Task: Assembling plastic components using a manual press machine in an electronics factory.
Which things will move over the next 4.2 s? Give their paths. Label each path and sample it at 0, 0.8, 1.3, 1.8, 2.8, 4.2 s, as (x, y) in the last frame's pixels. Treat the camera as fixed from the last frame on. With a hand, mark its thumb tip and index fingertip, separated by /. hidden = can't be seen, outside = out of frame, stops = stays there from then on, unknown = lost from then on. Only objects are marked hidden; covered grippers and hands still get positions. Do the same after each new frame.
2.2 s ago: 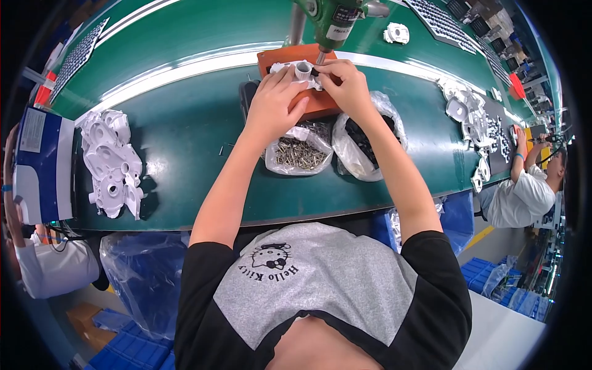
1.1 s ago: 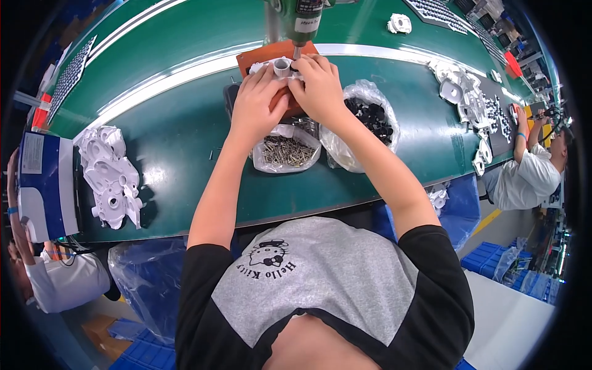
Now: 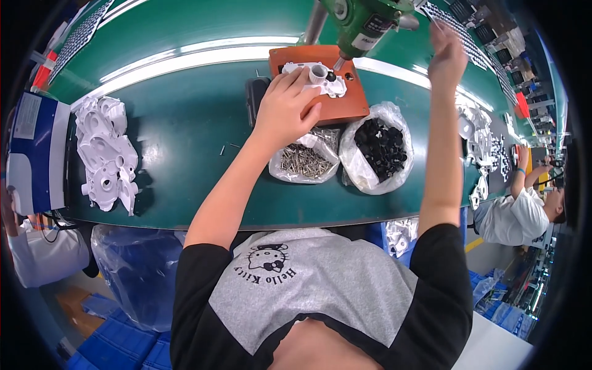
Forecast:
white plastic housing: (316, 80) (320, 78) (321, 82) (306, 61) (213, 32) (213, 32)
metal press lever with red grip: (413, 18) (453, 77) (440, 89) outside (413, 16) (413, 16)
left hand: (315, 105)/(316, 89) (311, 106)/(312, 92) (313, 103)/(308, 74) (290, 71)/(296, 34) (198, 51)/(187, 42) (294, 173)/(309, 167)
right hand: (445, 34)/(437, 20) (507, 144)/(501, 147) (469, 184)/(459, 187) outside (427, 196)/(427, 192) (373, 248)/(355, 146)

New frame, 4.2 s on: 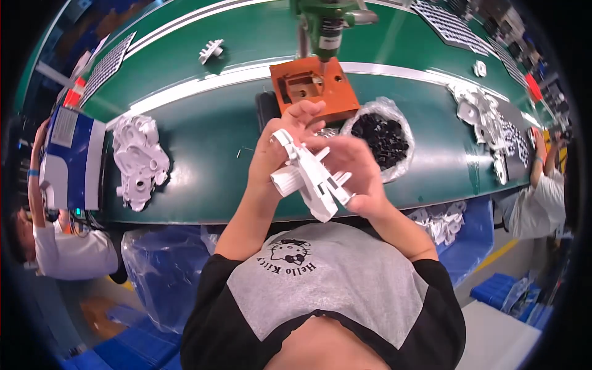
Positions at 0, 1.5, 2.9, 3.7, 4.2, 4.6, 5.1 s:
white plastic housing: (303, 176) (313, 165) (302, 146) (319, 80) (313, 85) stops
white plastic cover plate: (335, 183) (341, 161) (312, 163) hidden hidden hidden hidden
left hand: (274, 141)/(290, 141) (281, 137)/(303, 139) (290, 148)/(293, 142) (316, 94)/(313, 88) (320, 110)/(314, 94) (329, 115)/(315, 90) (328, 117)/(314, 92)
right hand: (354, 208)/(332, 124) (362, 180)/(337, 137) (307, 187)/(317, 144) (361, 133)/(362, 128) (339, 79)/(340, 76) (332, 76)/(331, 76) (327, 81)/(331, 76)

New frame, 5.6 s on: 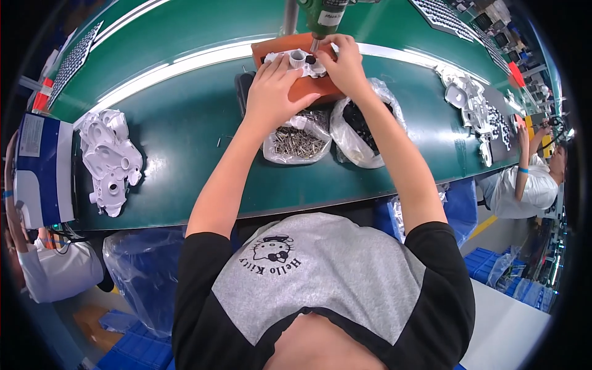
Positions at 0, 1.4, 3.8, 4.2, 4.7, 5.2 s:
white plastic housing: (296, 64) (293, 58) (306, 45) (322, 54) (335, 64) (317, 68)
metal press lever with red grip: outside outside outside (424, 50) outside outside
left hand: (314, 94)/(297, 69) (303, 86)/(299, 70) (302, 88)/(299, 73) (298, 87)/(294, 73) (283, 84)/(270, 56) (258, 59)/(261, 48)
right hand: (316, 56)/(323, 42) (338, 70)/(332, 64) (541, 81)/(530, 87) (454, 134)/(445, 138) outside (450, 117)/(457, 113)

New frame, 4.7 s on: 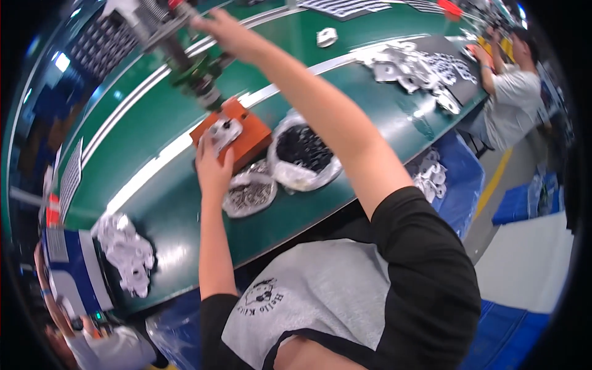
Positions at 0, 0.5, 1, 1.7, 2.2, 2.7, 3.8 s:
white plastic housing: (223, 132) (214, 142) (135, 147) stops
white plastic housing: hidden hidden (139, 254) (147, 245) (236, 207) (251, 200) (219, 137)
metal press lever with red grip: (199, 20) (218, 60) stops
white plastic cover plate: hidden (440, 96) (438, 94) (425, 96) (241, 202) (245, 200) hidden
left hand: (221, 156)/(202, 139) (193, 147)/(193, 137) (167, 166)/(156, 162) (143, 242)/(136, 239) (231, 192)/(237, 187) (239, 188)/(245, 184) (219, 148)/(213, 145)
right hand: (182, 33)/(189, 33) (389, 92)/(393, 83) (422, 94)/(436, 93) (435, 101)/(434, 102) (271, 184)/(267, 188) (271, 190)/(259, 188) (303, 144)/(301, 136)

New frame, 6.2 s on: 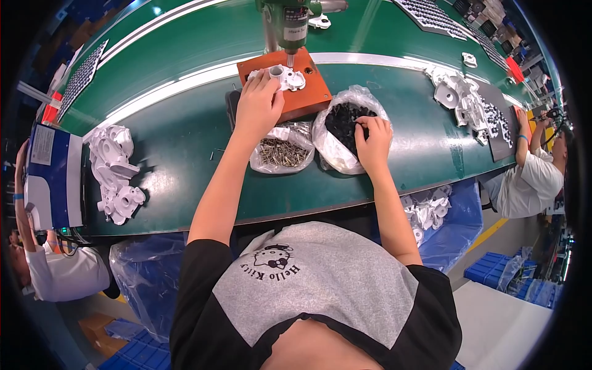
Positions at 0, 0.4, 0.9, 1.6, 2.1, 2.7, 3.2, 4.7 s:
small black plastic piece: hidden hidden hidden (325, 78) (290, 75) stops

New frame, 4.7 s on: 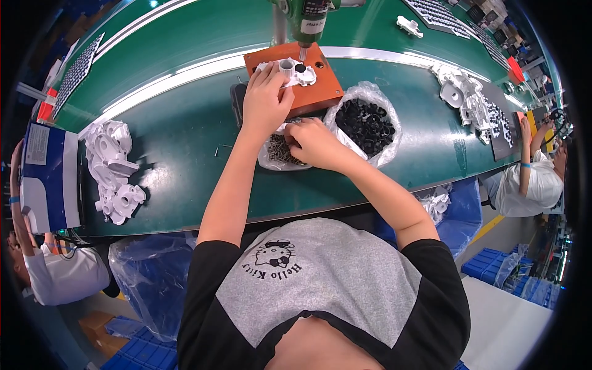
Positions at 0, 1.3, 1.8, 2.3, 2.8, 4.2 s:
small metal pin: hidden hidden hidden hidden (335, 92) (303, 63)
right hand: (294, 145)/(291, 140) (295, 145)/(290, 141) (295, 145)/(290, 141) (296, 144)/(290, 141) (337, 97)/(332, 87) (303, 61)/(306, 59)

